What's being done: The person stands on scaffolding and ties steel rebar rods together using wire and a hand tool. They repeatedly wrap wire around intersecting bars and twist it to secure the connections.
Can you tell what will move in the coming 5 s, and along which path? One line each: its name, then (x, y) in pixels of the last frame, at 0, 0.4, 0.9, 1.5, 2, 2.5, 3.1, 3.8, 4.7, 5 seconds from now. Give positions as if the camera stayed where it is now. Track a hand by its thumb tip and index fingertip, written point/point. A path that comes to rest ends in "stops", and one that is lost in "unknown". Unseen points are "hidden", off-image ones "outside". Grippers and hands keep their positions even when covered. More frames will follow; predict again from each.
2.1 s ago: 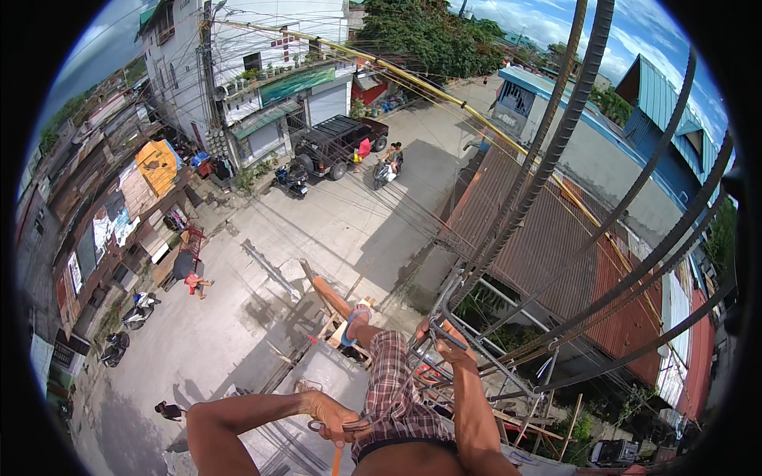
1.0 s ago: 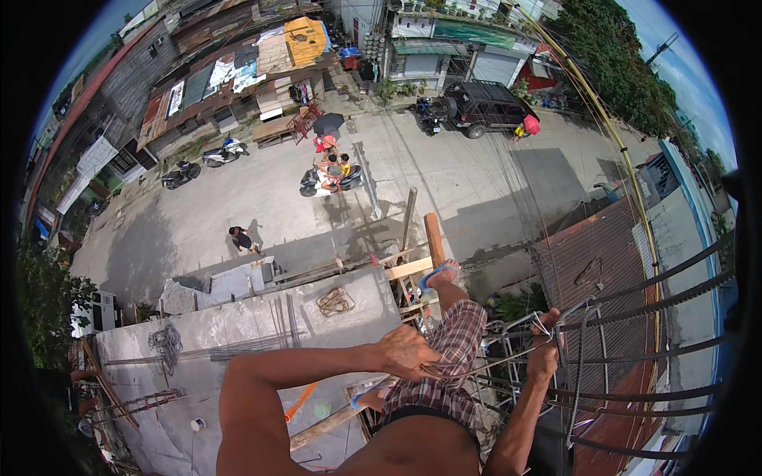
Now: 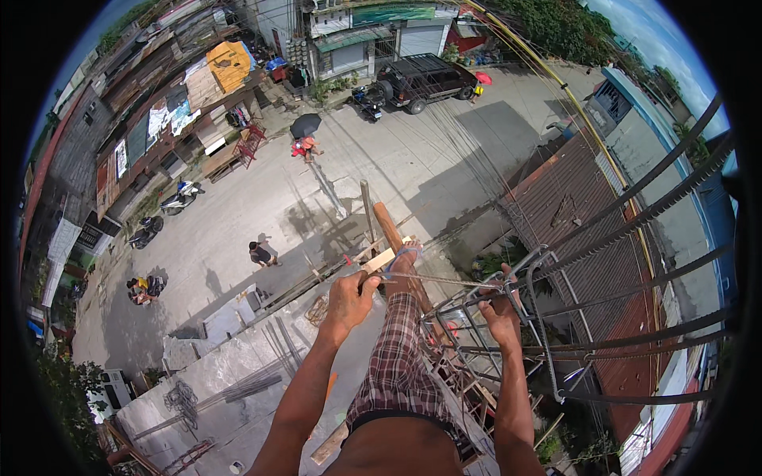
bent steel rod tying hook: (423, 278) (422, 278) (415, 300) (429, 337) (440, 328) (431, 313) (423, 328) (419, 338) (405, 299) (404, 325)
left hand: (380, 277)/(363, 291) (371, 278)/(358, 310) (377, 319)/(384, 328) (405, 370)/(408, 376) (429, 339)/(423, 307) (676, 220)/(643, 246) (652, 189)/(614, 215) (636, 214)/(606, 220) (647, 222)/(617, 231) (643, 222)/(611, 227)
right hand: (480, 302)/(497, 273) (478, 309)/(484, 283) (482, 307)/(486, 289) (470, 309)/(496, 287) (415, 345)/(411, 341) (402, 321)/(399, 320) (398, 355)/(400, 350) (392, 376)/(387, 371) (366, 300)/(366, 314) (366, 356)/(367, 360)

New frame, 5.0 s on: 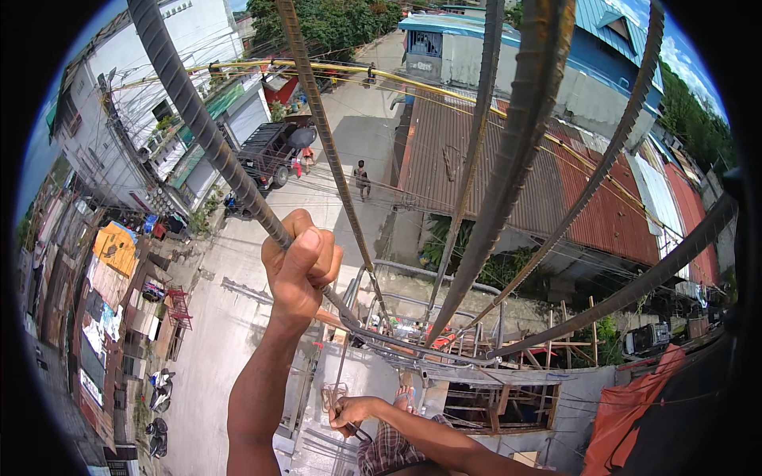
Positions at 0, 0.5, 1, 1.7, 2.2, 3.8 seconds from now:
bent steel rod tying hook: (338, 381) (318, 401) (322, 399) (394, 404) (418, 425) (626, 289)
left hand: (307, 229)/(295, 256) (333, 232)/(315, 259) (335, 224)/(318, 253) (329, 227)/(312, 255) (331, 223)/(314, 252) (288, 278)/(308, 269)
right hand: (329, 422)/(333, 424) (320, 455)/(316, 454) (328, 461)/(322, 465) (437, 440)/(434, 421) (495, 441)/(475, 428) (573, 284)/(593, 255)

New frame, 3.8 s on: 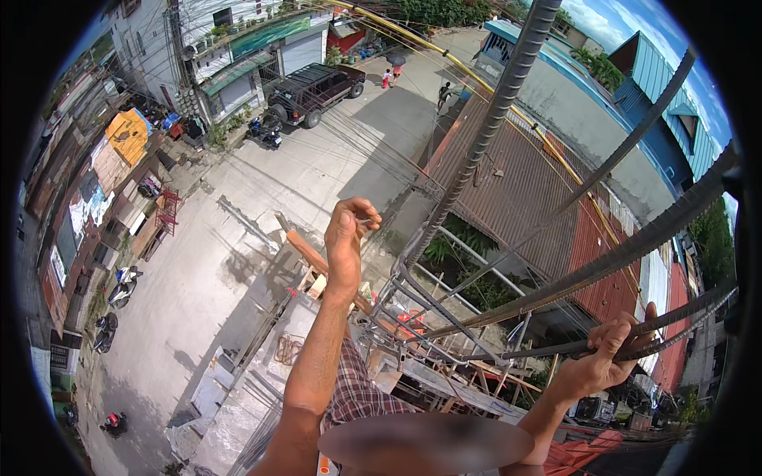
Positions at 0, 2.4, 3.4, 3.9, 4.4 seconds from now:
bent steel rod tying hook: (661, 344) hidden (635, 443) (345, 269) (331, 271)
short piece of thin tie wire: hidden hidden (301, 268) (304, 290) (279, 303)
left hand: (341, 216)/(363, 214) (377, 341)/(377, 342) (295, 244)/(307, 245) (297, 259)/(306, 261) (255, 263)/(271, 289)
right hand: (628, 324)/(643, 307) (631, 331)/(629, 343) (620, 398)/(636, 380) (386, 333)/(371, 302) (350, 309)/(345, 284)

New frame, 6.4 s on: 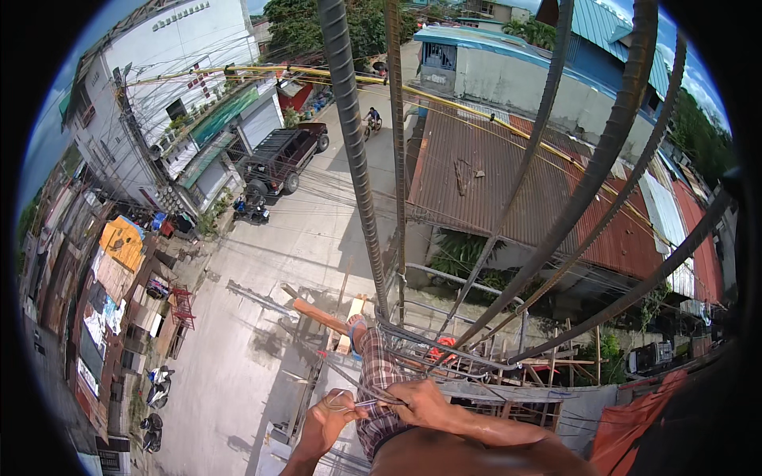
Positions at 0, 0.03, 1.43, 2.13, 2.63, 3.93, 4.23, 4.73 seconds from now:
bent steel rod tying hook: (361, 387) (365, 384) (456, 378) (443, 378) (446, 379) (452, 379) (440, 376) (441, 379)
short piece of thin tie wire: (354, 406) (357, 401) hidden hidden hidden (391, 333) stops
left hand: (335, 392)/(355, 411) (345, 392)/(363, 408) (406, 321)/(408, 310) (421, 298)/(420, 294) (402, 314)/(401, 311) (385, 336)/(384, 343) (387, 337)/(389, 345) (380, 339)/(386, 354)
right hand: (399, 405)/(388, 394) (400, 402)/(390, 391) (471, 396)/(467, 401) (467, 403)/(467, 401) (466, 400)/(465, 397) (473, 388)/(471, 408) (464, 389)/(468, 408) (461, 390)/(465, 409)

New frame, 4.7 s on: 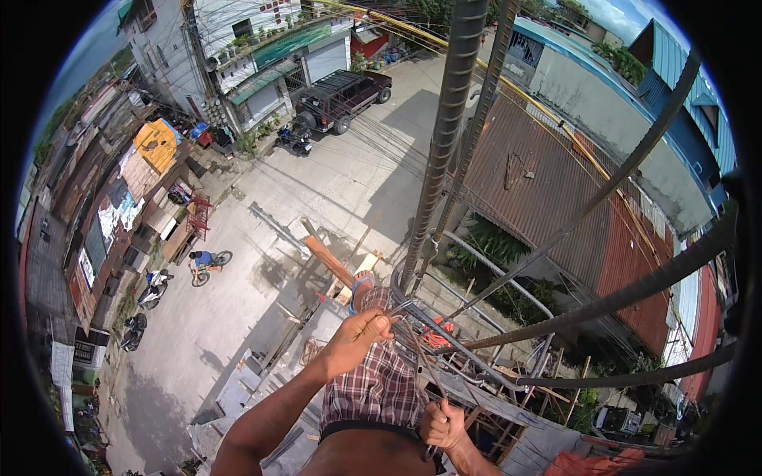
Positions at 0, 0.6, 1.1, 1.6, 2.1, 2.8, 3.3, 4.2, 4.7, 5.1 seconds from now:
bent steel rod tying hook: (433, 377) (426, 363) (413, 349) (404, 357) (398, 368) (384, 353) (344, 339) (329, 318) (329, 313) (325, 300)
short piece of thin tie wire: (396, 312) (404, 307) (405, 305) (401, 315) (403, 307) (416, 280) (415, 283) (411, 291) (410, 299) (410, 292)
left hand: (383, 313)/(385, 332) (394, 310)/(396, 322) (393, 307)/(400, 308) (387, 320)/(394, 325) (393, 306)/(400, 319) (416, 279)/(425, 299) (411, 280)/(411, 309) (280, 343)/(273, 329) (273, 326)/(281, 336) (270, 306)/(274, 317)
right hand: (449, 397)/(446, 419) (437, 382)/(439, 402) (420, 373)/(418, 390) (399, 385)/(401, 399) (361, 399)/(362, 413) (361, 405)/(354, 399) (304, 375)/(308, 366) (276, 339)/(281, 345) (406, 304)/(416, 289) (399, 304)/(419, 275)

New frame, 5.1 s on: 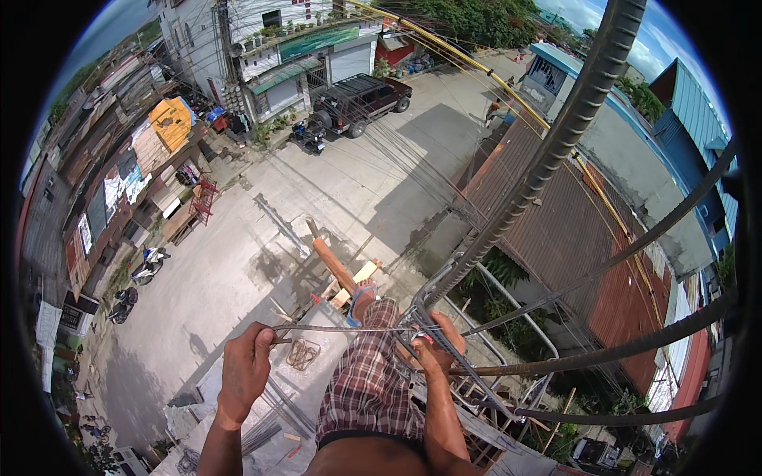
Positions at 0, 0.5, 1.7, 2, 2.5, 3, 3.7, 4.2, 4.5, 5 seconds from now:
bent steel rod tying hook: (327, 330) (322, 338) (348, 386) (332, 363) (374, 415) (349, 397) (324, 429) (333, 351) (326, 342) (335, 406)
short piece of thin tie wire: (418, 330) (411, 329) (413, 340) (411, 336) (415, 340) (413, 342) (416, 344) (418, 341) (419, 342) (427, 349)
left hand: (268, 331)/(270, 340) (267, 347)/(268, 365) (305, 393)/(317, 411) (306, 374)/(299, 392) (343, 438)/(323, 449) (311, 428)/(308, 413) (268, 439)/(285, 448) (285, 368)/(280, 393) (292, 350)/(278, 362) (287, 437)/(278, 419)
right hand: (405, 341)/(429, 312) (403, 344)/(421, 312) (411, 351)/(405, 339) (405, 347)/(415, 324) (421, 356)/(413, 316) (421, 357)/(414, 316) (409, 357)/(409, 320) (405, 356)/(410, 321) (404, 354)/(404, 323) (428, 351)/(413, 322)

